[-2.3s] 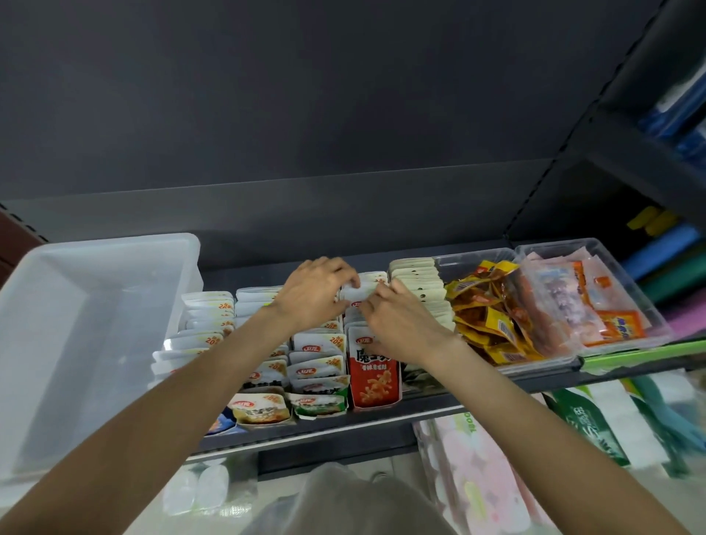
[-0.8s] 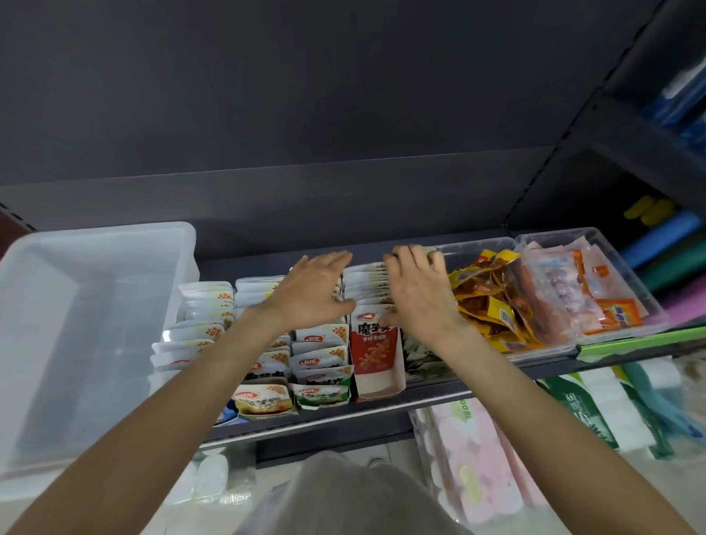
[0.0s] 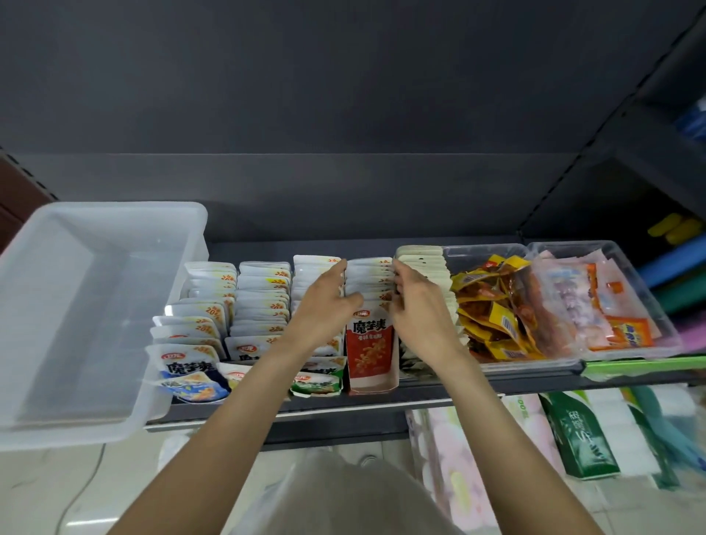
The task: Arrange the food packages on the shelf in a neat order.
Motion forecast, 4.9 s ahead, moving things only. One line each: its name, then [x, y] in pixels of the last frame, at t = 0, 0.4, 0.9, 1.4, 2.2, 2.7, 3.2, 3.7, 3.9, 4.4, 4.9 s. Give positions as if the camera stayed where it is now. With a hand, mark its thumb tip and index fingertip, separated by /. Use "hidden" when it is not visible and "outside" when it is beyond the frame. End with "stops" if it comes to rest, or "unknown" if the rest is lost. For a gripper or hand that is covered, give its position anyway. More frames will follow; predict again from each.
left hand: [360, 292]/[350, 253] [354, 291]/[344, 257] [354, 288]/[344, 253] [344, 290]/[345, 273] [357, 285]/[362, 279] [361, 280]/[362, 251] [367, 272]/[373, 258] [358, 300]/[357, 290] [354, 299]/[348, 295] [358, 287]/[358, 263] [355, 300]/[355, 266]
right hand: [390, 298]/[391, 254] [390, 282]/[395, 238] [390, 279]/[385, 235] [383, 295]/[373, 282] [389, 304]/[389, 289] [371, 359]/[363, 360] [384, 351]/[374, 336] [397, 300]/[389, 283] [397, 300]/[396, 292] [395, 300]/[393, 272] [386, 308]/[397, 281]

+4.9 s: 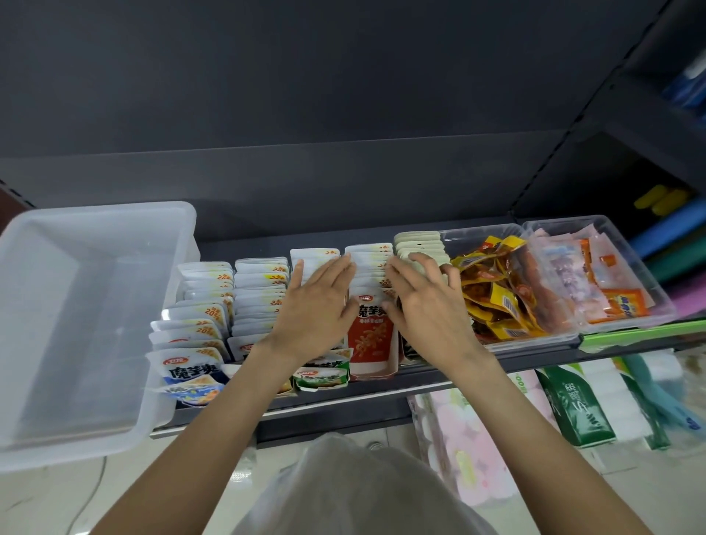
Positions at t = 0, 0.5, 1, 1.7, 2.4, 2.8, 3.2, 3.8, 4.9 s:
row of green and white snack pouches: [320, 322] [320, 322] [320, 322] [320, 319] [319, 316] [319, 312] [320, 312] [316, 312] [317, 306]
left hand: [357, 291]/[354, 256] [344, 275]/[345, 272] [314, 250]/[318, 249] [310, 276]/[312, 251] [295, 282]/[294, 277] [305, 279]/[300, 262] [318, 302]/[314, 283] [309, 282]/[313, 280] [330, 255]/[324, 218]
right hand: [388, 296]/[397, 269] [395, 287]/[396, 285] [386, 272]/[381, 256] [326, 251]/[316, 244] [327, 249]/[322, 250] [319, 246]/[313, 236] [335, 277]/[326, 264] [308, 357]/[302, 294] [329, 326]/[344, 291]

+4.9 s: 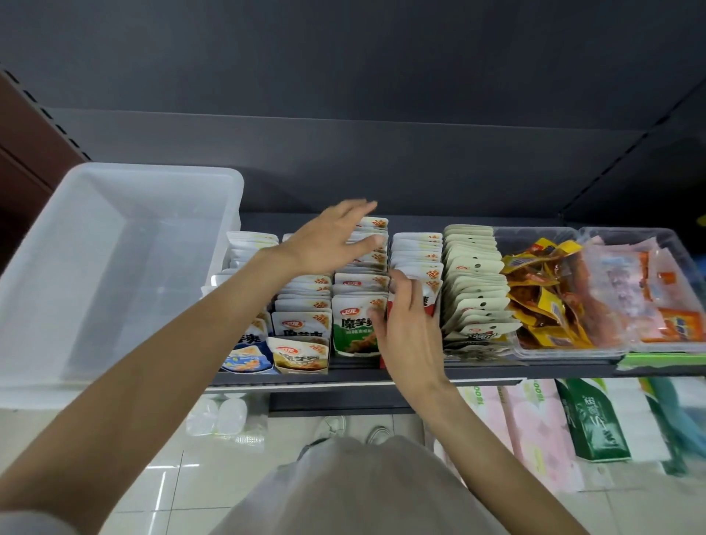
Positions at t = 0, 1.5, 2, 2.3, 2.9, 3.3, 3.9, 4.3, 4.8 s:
left hand: [380, 239]/[376, 200] [379, 235]/[384, 236] [367, 240]/[373, 235] [380, 255]/[377, 246] [376, 208]/[374, 183] [403, 259]/[380, 210] [342, 288]/[345, 286] [356, 286]/[353, 285] [343, 299]/[334, 272]
right hand: [369, 311]/[389, 278] [359, 331]/[389, 296] [367, 323]/[389, 283] [366, 324]/[388, 286] [365, 328]/[394, 287] [361, 328]/[392, 286] [384, 305]/[394, 291] [375, 324]/[385, 300] [372, 299]/[386, 288]

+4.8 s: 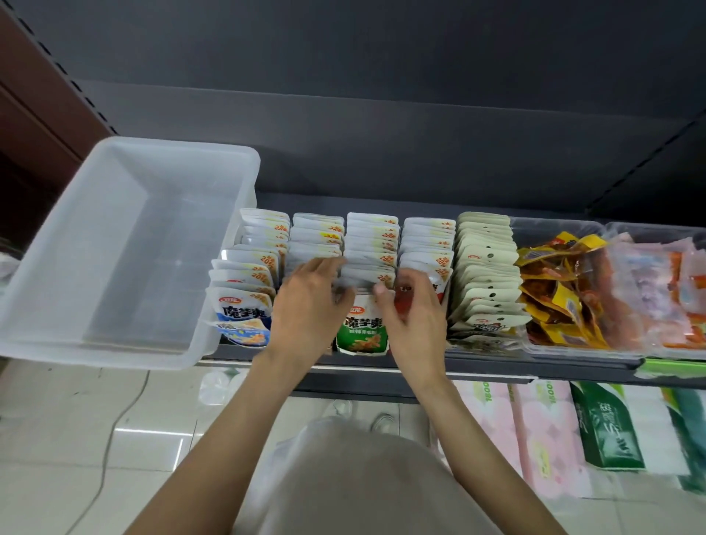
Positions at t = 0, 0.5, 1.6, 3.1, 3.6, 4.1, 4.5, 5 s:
row of yellow and white snack pouches: [312, 270] [312, 270] [312, 270] [312, 270] [312, 270] [307, 284] [305, 276] [303, 270]
left hand: [349, 280]/[342, 252] [360, 284]/[346, 239] [352, 284]/[337, 250] [405, 244]/[361, 212] [304, 246]/[306, 230] [312, 252]/[313, 236] [293, 241]/[291, 243] [301, 235]/[304, 225]
right hand: [378, 282]/[393, 273] [406, 255]/[405, 262] [378, 297]/[398, 265] [375, 213]/[373, 216] [339, 212]/[329, 195] [323, 221]/[318, 217] [322, 201]/[316, 206] [314, 250]/[316, 233]

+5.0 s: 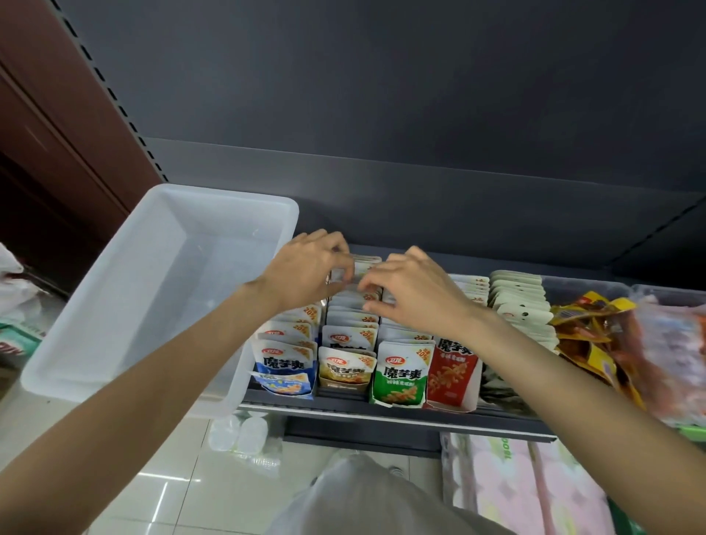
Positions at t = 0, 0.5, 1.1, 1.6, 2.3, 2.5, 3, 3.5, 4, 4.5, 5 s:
left hand: [341, 285]/[345, 277] [337, 283]/[340, 280] [337, 289]/[344, 275] [338, 278]/[346, 272] [348, 309]/[355, 287] [348, 300]/[349, 289] [344, 292]/[348, 278] [365, 269]/[372, 265] [346, 295]/[350, 283] [345, 287]/[344, 284] [341, 282]/[344, 268]
right hand: [358, 303]/[359, 286] [348, 310]/[356, 292] [344, 307]/[348, 302] [354, 301]/[346, 305] [360, 358]/[369, 311] [367, 342]/[375, 310] [362, 345]/[363, 311] [363, 341]/[369, 318] [373, 323]/[374, 311] [374, 298]/[380, 278] [372, 270]/[368, 262]

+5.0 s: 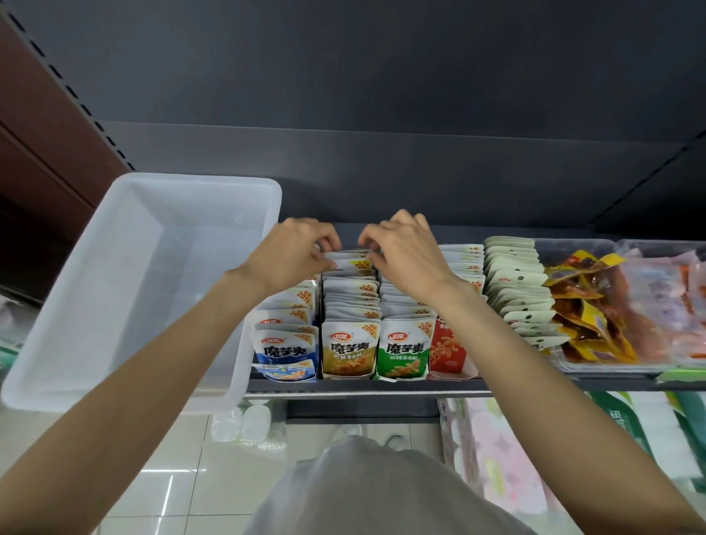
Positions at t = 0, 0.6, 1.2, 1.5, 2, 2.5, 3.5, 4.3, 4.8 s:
left hand: [335, 262]/[337, 248] [332, 251]/[335, 227] [325, 300]/[323, 276] [346, 327]/[330, 320] [397, 306]/[362, 267] [374, 279]/[346, 246] [383, 266]/[358, 230] [376, 317]/[349, 284] [385, 302]/[368, 267]
right hand: [366, 247]/[362, 239] [370, 261]/[358, 236] [406, 286]/[396, 275] [380, 322]/[377, 309] [387, 282]/[372, 272] [388, 269]/[375, 253] [385, 268]/[368, 235] [361, 270]/[341, 247] [380, 260]/[349, 236]

